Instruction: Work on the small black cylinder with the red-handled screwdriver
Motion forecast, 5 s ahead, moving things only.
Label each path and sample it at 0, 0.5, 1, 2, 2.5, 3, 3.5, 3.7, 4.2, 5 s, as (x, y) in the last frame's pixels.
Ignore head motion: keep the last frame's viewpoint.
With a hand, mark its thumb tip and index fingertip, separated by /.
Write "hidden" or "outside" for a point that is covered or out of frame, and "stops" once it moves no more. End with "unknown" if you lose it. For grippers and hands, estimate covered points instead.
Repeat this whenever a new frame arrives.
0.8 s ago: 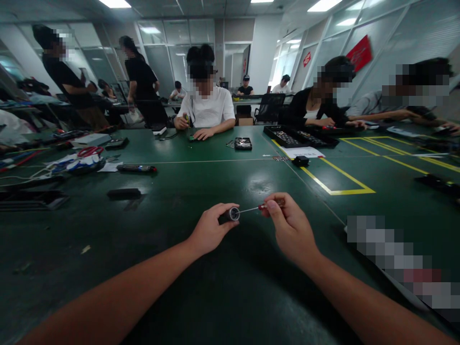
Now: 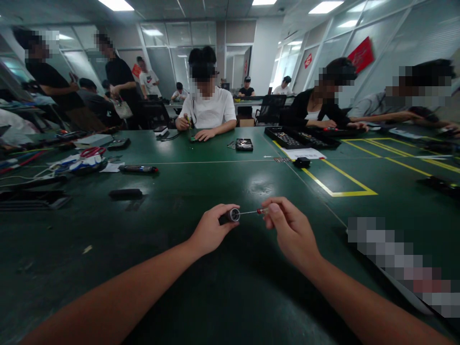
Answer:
right hand: (268, 204)/(260, 209) (271, 201)/(264, 203) (274, 195)/(268, 200) (264, 206)/(259, 203) (265, 204)/(259, 203) (263, 207)/(259, 203) (274, 192)/(270, 198) (275, 193)/(268, 199) (267, 207)/(261, 207) (262, 205)/(257, 208)

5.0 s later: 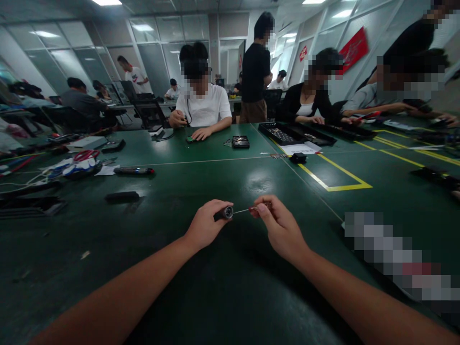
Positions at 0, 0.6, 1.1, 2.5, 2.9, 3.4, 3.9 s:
red-handled screwdriver: (252, 209) (250, 210) (252, 208) (257, 206) (257, 206) (263, 201) (263, 200)
left hand: (229, 217)/(234, 206) (229, 217)/(233, 205) (229, 218)/(233, 206) (227, 218)/(231, 205) (227, 216)/(231, 204) (235, 215)/(234, 208) (239, 216)/(239, 216)
right hand: (258, 204)/(253, 206) (254, 206)/(250, 207) (254, 207)/(250, 204) (262, 200)/(259, 204) (262, 200)/(259, 203) (270, 196)/(266, 197) (270, 196)/(266, 197)

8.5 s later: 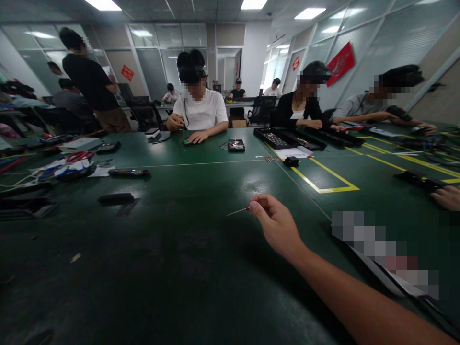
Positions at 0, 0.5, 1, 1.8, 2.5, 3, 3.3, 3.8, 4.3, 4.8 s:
small black cylinder with silver rim: hidden hidden (122, 187) (214, 205) (221, 215) stops
red-handled screwdriver: (247, 208) (245, 212) (247, 204) (256, 214) (249, 207) (247, 213) (246, 209) (247, 210) (252, 205) (248, 207)
right hand: (251, 202)/(248, 204) (248, 205)/(244, 208) (249, 206)/(245, 201) (256, 200)/(257, 211) (253, 205)/(250, 202) (260, 203)/(245, 211) (255, 205)/(250, 203) (253, 207)/(249, 204) (259, 193)/(255, 202) (256, 200)/(251, 203)

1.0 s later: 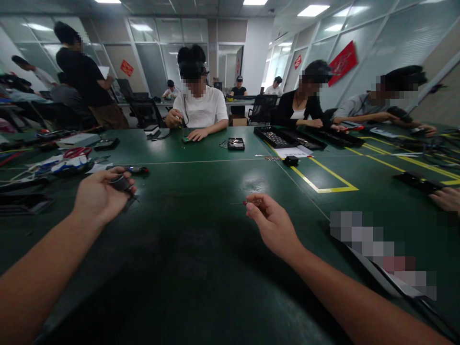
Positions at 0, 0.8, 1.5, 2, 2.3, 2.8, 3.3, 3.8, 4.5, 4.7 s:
small black cylinder with silver rim: (120, 183) (213, 203) (220, 212) (220, 213) (218, 209) (219, 210) stops
red-handled screwdriver: (246, 202) (255, 212) (248, 205) (246, 211) (245, 207) (246, 208) (251, 203) (247, 205) (247, 206) (247, 211)
left hand: (120, 175)/(122, 172) (223, 211)/(220, 195) (227, 220)/(230, 205) stops
right hand: (248, 203)/(245, 199) (255, 198)/(256, 209) (252, 203)/(250, 200) (260, 201)/(244, 209) (255, 203)/(249, 201) (252, 205)/(248, 202) (259, 191)/(254, 200) (255, 198)/(250, 201) (252, 201)/(247, 199) (252, 202)/(246, 206)

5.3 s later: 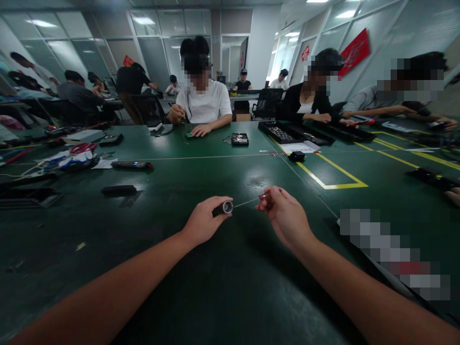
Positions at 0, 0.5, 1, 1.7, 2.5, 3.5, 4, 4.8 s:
red-handled screwdriver: (258, 198) (253, 200) (252, 200) (249, 205) (256, 198) (252, 200) stops
left hand: (228, 213)/(233, 200) (229, 214)/(232, 199) (229, 214)/(233, 199) (228, 214)/(232, 200) (223, 207)/(227, 193) (228, 214)/(233, 199) stops
right hand: (269, 185)/(264, 192) (261, 193)/(256, 196) (260, 194)/(255, 197) (257, 199)/(248, 203) (266, 185)/(263, 192) (261, 197)/(255, 196) (257, 198)/(252, 197) (261, 195)/(255, 197)

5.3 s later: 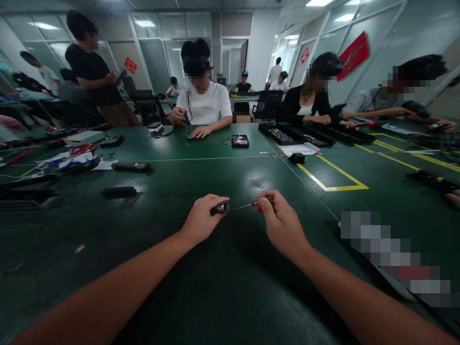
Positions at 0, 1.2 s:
small black cylinder with silver rim: (221, 208) (231, 220)
left hand: (224, 212)/(230, 199) (236, 222)/(236, 220)
right hand: (261, 197)/(257, 201) (269, 191)/(263, 192)

